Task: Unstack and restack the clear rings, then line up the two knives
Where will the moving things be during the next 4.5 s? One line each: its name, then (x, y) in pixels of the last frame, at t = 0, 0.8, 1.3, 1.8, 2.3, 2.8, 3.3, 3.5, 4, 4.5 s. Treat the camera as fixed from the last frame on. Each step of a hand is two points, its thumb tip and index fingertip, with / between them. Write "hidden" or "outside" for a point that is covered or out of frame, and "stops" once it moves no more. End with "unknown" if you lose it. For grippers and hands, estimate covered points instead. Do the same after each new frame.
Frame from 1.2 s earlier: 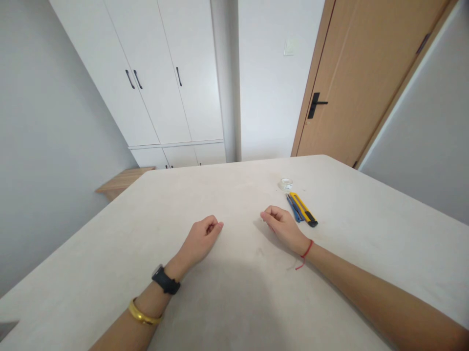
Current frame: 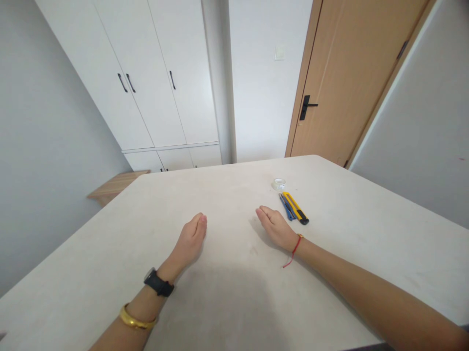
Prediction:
yellow utility knife: (295, 208) (295, 208) (295, 208) (295, 208) (295, 208) (295, 208) (295, 208) (288, 202) (256, 214) (181, 226)
blue utility knife: (287, 207) (287, 207) (287, 207) (287, 207) (287, 207) (287, 207) (287, 207) (285, 211) (252, 226) (176, 234)
clear tape ring: (279, 187) (279, 187) (279, 187) (279, 186) (278, 184) (202, 200) (187, 207) stops
clear tape ring: (279, 185) (279, 185) (279, 185) (279, 184) (278, 182) (203, 198) (188, 205) stops
clear tape ring: (280, 182) (280, 182) (280, 182) (279, 181) (279, 181) (204, 196) (188, 201) stops
left hand: (206, 216)/(202, 231) (203, 213)/(208, 214) (203, 212)/(209, 214) (205, 211)/(210, 215) (205, 211)/(209, 214) (192, 211)/(193, 209) (185, 217)/(184, 206) (196, 217)/(197, 209) (191, 210)/(194, 207) (162, 204)/(169, 204)
right hand: (257, 209)/(265, 222) (263, 207)/(252, 206) (263, 205)/(253, 206) (275, 183)/(272, 183) (274, 189)/(278, 178) (204, 205)/(202, 194) (242, 195)/(239, 187) (280, 203)/(276, 194) (251, 237)/(250, 218) (158, 258)/(172, 230)

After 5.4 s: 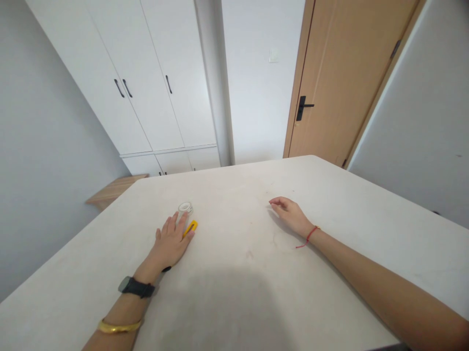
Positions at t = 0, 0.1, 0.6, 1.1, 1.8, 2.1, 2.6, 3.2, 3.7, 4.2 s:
yellow utility knife: (190, 230) (187, 227) (168, 253) stops
clear tape ring: (185, 206) (185, 206) (185, 206) (178, 214) stops
left hand: (190, 230)/(185, 213) (186, 228)/(182, 213) (187, 222)/(184, 208) (179, 222)/(173, 220) (162, 212)/(169, 212) (157, 211)/(165, 211) (168, 211)/(172, 214) stops
right hand: (273, 205)/(270, 204) (274, 204)/(270, 204) (274, 204)/(271, 204) (274, 206)/(271, 205) (281, 199)/(277, 197) (282, 194)/(282, 193) (281, 193)/(281, 195) stops

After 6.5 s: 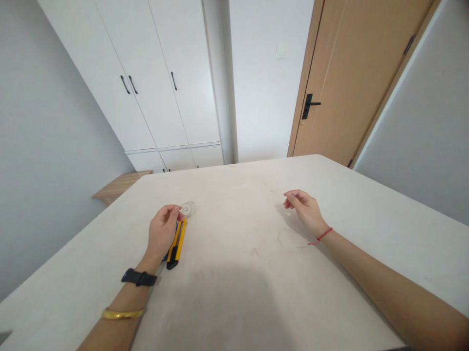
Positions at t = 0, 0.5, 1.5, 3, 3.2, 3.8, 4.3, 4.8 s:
yellow utility knife: (177, 244) (177, 244) (177, 244) (177, 244) (177, 244) (213, 236) (233, 247) (229, 242)
blue utility knife: (166, 256) (166, 256) (166, 256) (166, 256) (166, 256) (207, 230) (224, 243) (218, 240)
clear tape ring: (187, 211) (187, 211) (187, 211) (242, 219) (246, 225) stops
clear tape ring: (189, 208) (189, 208) (189, 208) (243, 209) stops
clear tape ring: (185, 211) (185, 211) (185, 211) (240, 215) (271, 245) stops
left hand: (179, 207)/(180, 210) (179, 208)/(180, 210) (179, 207)/(181, 210) (232, 206)/(230, 194) (212, 213)/(213, 204) (218, 237)/(213, 222) (223, 221)/(222, 206) (228, 259)/(226, 222)
right hand: (285, 193)/(285, 198) (285, 194)/(284, 198) (285, 194)/(284, 198) (281, 197)/(279, 202) (270, 209)/(267, 208) (249, 311)/(224, 271) (257, 261)/(248, 219) (266, 266)/(251, 219)

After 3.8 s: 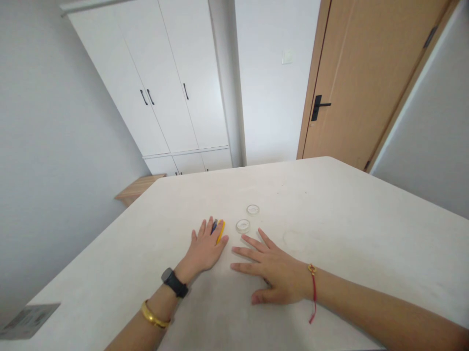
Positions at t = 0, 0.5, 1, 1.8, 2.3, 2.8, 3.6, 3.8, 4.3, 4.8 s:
yellow utility knife: (221, 233) (238, 242) (235, 239) stops
blue utility knife: (214, 226) (228, 237) (224, 236) stops
clear tape ring: (243, 226) (243, 226) (243, 226) (243, 226) (243, 226) (251, 219) (269, 208) (269, 211) (270, 215) (270, 217)
left hand: (225, 236)/(221, 222) (230, 220)/(229, 206) (234, 255)/(233, 222) (202, 211)/(203, 210) (203, 215)/(204, 212) stops
right hand: (252, 302)/(230, 265) (261, 258)/(254, 219) (270, 264)/(256, 219) (264, 210)/(260, 201) (257, 230)/(254, 215) (254, 232)/(255, 218) (272, 215)/(270, 205) (272, 218)/(268, 208) (273, 224)/(267, 212) (265, 215)/(262, 201)

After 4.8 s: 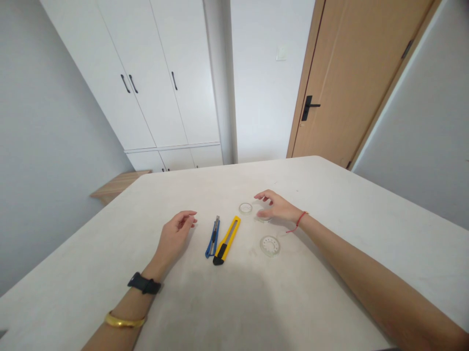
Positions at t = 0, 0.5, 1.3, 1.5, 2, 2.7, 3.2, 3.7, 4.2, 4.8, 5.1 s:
clear tape ring: (245, 208) (246, 207) (262, 207) (263, 211) stops
clear tape ring: (270, 245) (270, 245) (270, 245) (270, 245) (270, 245) (270, 245) (270, 245) (270, 245) (270, 245) (267, 235) (266, 209)
right hand: (258, 214)/(255, 199) (244, 216)/(243, 205) (263, 214)/(259, 204) (264, 218)/(260, 207) (265, 219)/(260, 208) (267, 221)/(261, 208) (267, 221)/(261, 209) (267, 221)/(262, 205) (278, 260)/(265, 237) (275, 244)/(263, 229) (270, 216)/(262, 204)

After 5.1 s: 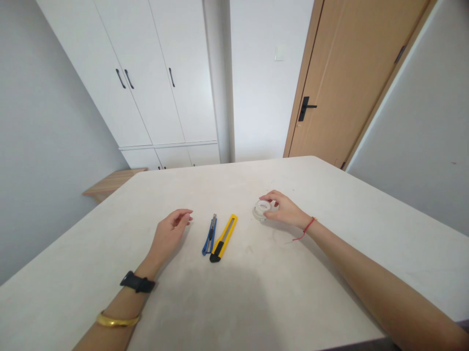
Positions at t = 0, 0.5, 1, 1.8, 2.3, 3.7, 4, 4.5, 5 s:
yellow utility knife: (224, 238) (224, 238) (224, 238) (224, 238) (224, 238) (224, 238) (224, 238) (224, 238) (241, 248)
left hand: (189, 214)/(191, 213) (189, 214)/(191, 213) (190, 213)/(192, 212) (190, 213)/(191, 213) (190, 214)/(191, 213) (190, 214)/(192, 213) (191, 214)/(192, 213) (199, 219)/(201, 219) (214, 246)/(218, 225)
right hand: (267, 214)/(259, 202) (263, 216)/(256, 204) (262, 217)/(257, 204) (262, 216)/(259, 201) (263, 217)/(259, 202) (263, 216)/(260, 201) (262, 217)/(261, 201) (239, 248)/(230, 226) (248, 292)/(234, 254)

